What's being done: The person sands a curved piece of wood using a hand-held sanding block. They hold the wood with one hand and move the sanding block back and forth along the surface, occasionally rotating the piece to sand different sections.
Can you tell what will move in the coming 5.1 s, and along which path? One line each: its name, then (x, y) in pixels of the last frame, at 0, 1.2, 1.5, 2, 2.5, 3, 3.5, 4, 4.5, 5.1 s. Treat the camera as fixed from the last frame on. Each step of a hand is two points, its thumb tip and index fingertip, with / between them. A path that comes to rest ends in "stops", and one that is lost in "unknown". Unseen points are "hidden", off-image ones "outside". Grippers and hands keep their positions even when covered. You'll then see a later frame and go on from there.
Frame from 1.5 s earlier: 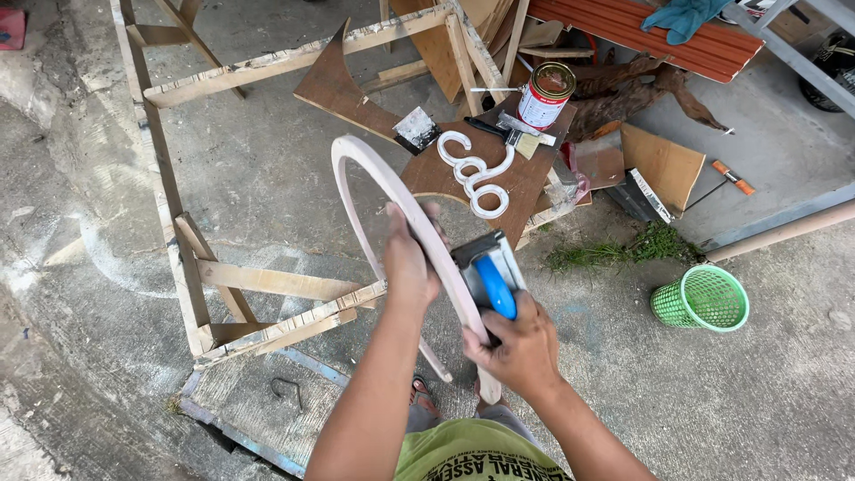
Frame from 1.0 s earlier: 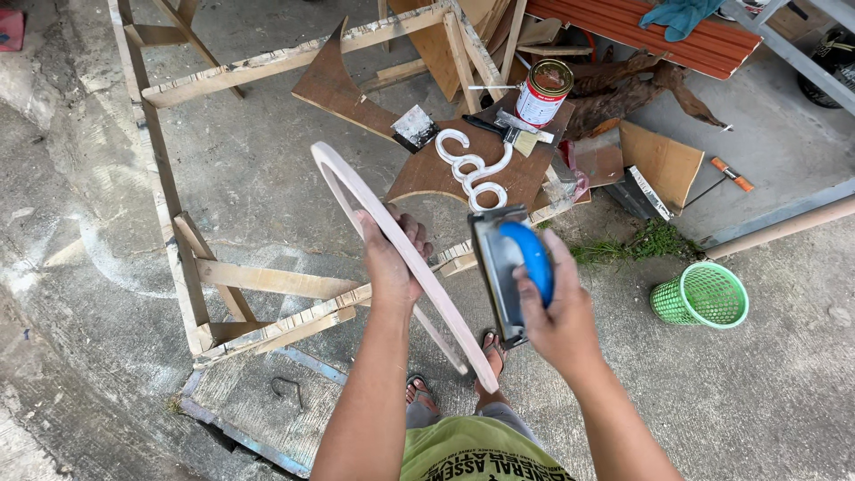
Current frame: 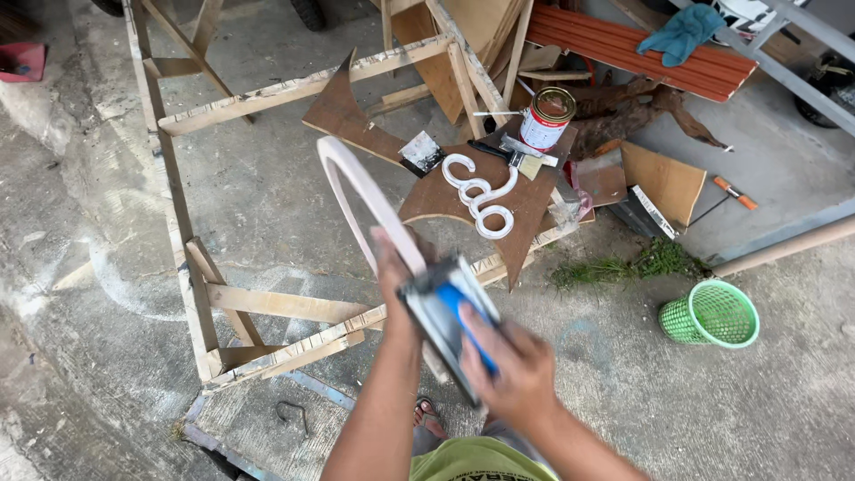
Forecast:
curved pale pink wooden piece: (367, 191) (379, 156) (375, 189) (372, 194) (389, 189) (386, 187) (379, 182) (384, 167) (387, 156) (374, 180)
sanding block with blue handle: (457, 325) (432, 219) (445, 312) (450, 302) (455, 281) (451, 269) (424, 255) (419, 244) (424, 220) (417, 253)
left hand: (377, 237)/(414, 246) (429, 255)/(433, 256) (389, 233)/(412, 232) (374, 218)/(405, 233) (394, 227)/(424, 238) (395, 231)/(433, 240) (387, 218)/(420, 228) (405, 234)/(424, 244) (412, 228)/(437, 238) (373, 219)/(399, 243)
right hand: (464, 333)/(464, 304) (439, 225)/(433, 183) (464, 327)/(452, 293) (464, 319)/(459, 289) (471, 290)/(470, 258) (465, 277)/(462, 239) (439, 260)/(431, 223) (437, 250)/(424, 214) (436, 220)/(426, 180) (431, 264)/(429, 227)

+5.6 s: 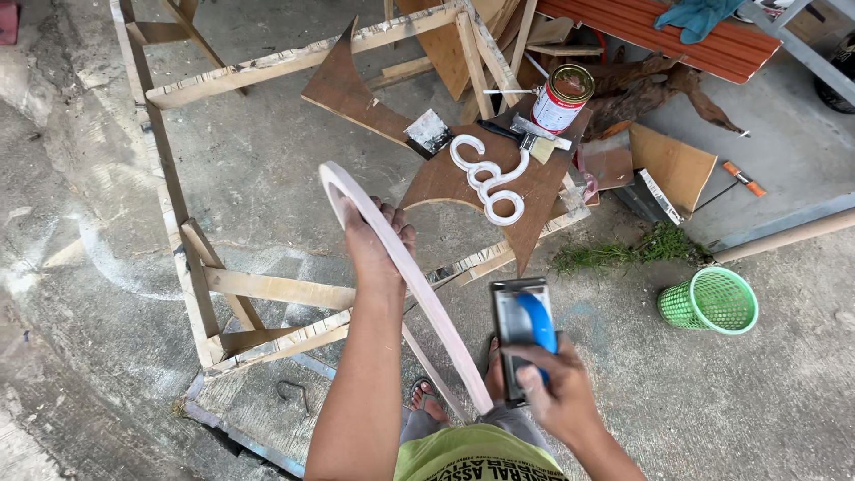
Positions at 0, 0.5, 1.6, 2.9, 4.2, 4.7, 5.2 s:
curved pale pink wooden piece: (378, 227) (410, 191) (384, 181) (390, 158) (384, 184) (381, 192) (373, 205)
sanding block with blue handle: (525, 334) (491, 293) (451, 279) (438, 233) (445, 297) (468, 310) (479, 329)
left hand: (351, 197)/(375, 211) (407, 222)/(440, 223) (400, 225)/(432, 236) (446, 247)/(446, 245) (410, 251)/(433, 248) (386, 205)/(418, 225) (371, 214)/(407, 227)
right hand: (519, 377)/(505, 352) (462, 336)/(479, 337) (463, 280)/(455, 244) (448, 236)/(439, 196) (454, 288)/(443, 246) (474, 311)/(471, 275) (488, 330)/(476, 295)

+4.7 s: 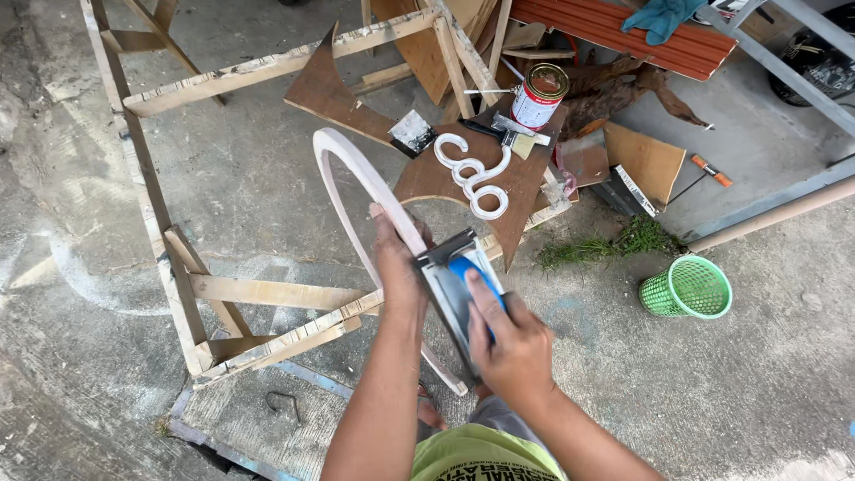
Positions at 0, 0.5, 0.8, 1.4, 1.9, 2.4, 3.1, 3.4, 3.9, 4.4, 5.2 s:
curved pale pink wooden piece: (374, 187) (366, 202) (367, 188) (345, 196) (352, 208) (344, 178) (341, 161) (343, 214) (385, 223) (385, 205) (372, 194)
sanding block with blue handle: (465, 297) (476, 315) (457, 270) (489, 302) (502, 323) (491, 315) (415, 219) (484, 161) (514, 291) (523, 297) (505, 280)
left hand: (379, 200)/(412, 219) (364, 211)/(400, 222) (365, 204)/(406, 217) (330, 199)/(370, 207) (329, 205)/(363, 203) (349, 203)/(387, 207) (370, 207)/(402, 221) (337, 215)/(369, 230) (390, 239)/(413, 220) (386, 213)/(413, 206) (391, 213)/(433, 219)
right hand: (470, 298)/(466, 262) (484, 315)/(472, 282) (470, 278)/(459, 242) (494, 311)/(496, 282) (516, 332)/(523, 299) (498, 321)/(502, 289) (431, 222)/(422, 184) (494, 171)/(513, 128) (531, 284)/(529, 263) (539, 295)/(548, 262) (516, 299)/(522, 272)

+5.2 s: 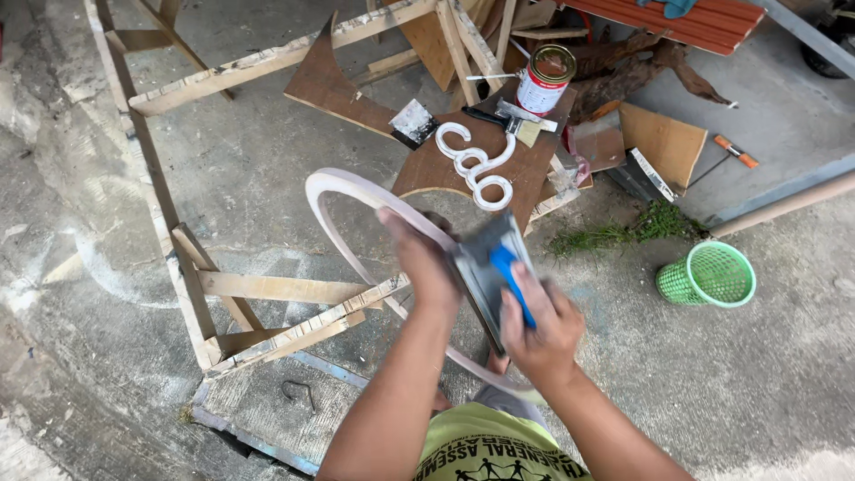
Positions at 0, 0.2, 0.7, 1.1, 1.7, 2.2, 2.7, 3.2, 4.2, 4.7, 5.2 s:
curved pale pink wooden piece: (363, 191) (360, 189) (344, 207) (382, 226) (369, 212) (357, 206) (292, 166) (301, 209) (292, 215) (184, 171) (73, 138)
sanding block with blue handle: (498, 278) (495, 275) (524, 311) (470, 282) (482, 320) (455, 305) (456, 334) (446, 337) (473, 309) (529, 310) (428, 261)
left hand: (383, 210)/(426, 215) (375, 209)/(426, 211) (338, 215)/(375, 219) (371, 226)/(400, 241) (361, 216)/(389, 223) (371, 221)/(399, 231) (304, 249)/(313, 248) (338, 257)/(334, 267) (331, 304)/(336, 318) (306, 301)/(318, 304) (246, 279)/(255, 278)
right hand: (511, 297)/(516, 270) (507, 293)/(508, 267) (536, 320)/(542, 295) (489, 278)/(494, 239) (481, 277)/(469, 249) (458, 287)/(450, 262) (465, 318)/(463, 302) (448, 324)/(438, 301) (467, 308)/(466, 268) (522, 305)/(520, 265) (426, 261)/(437, 227)

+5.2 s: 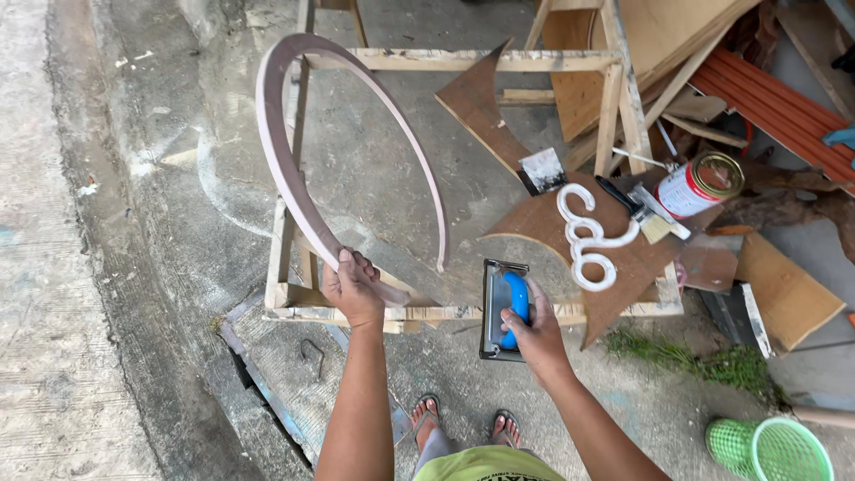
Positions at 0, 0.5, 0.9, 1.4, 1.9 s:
curved pale pink wooden piece: (274, 80) outside (246, 11) (260, 57) (295, 61)
sanding block with blue handle: (508, 310) (515, 230) (577, 136) (592, 108) (606, 127)
left hand: (344, 253)/(352, 255) (264, 238)/(281, 232) (297, 224)/(316, 217) (314, 187)/(324, 180) (366, 219)/(367, 215)
right hand: (507, 311)/(529, 281) (518, 222)/(513, 216) (632, 110)/(582, 130) (615, 123)/(607, 111) (638, 119)/(622, 99)

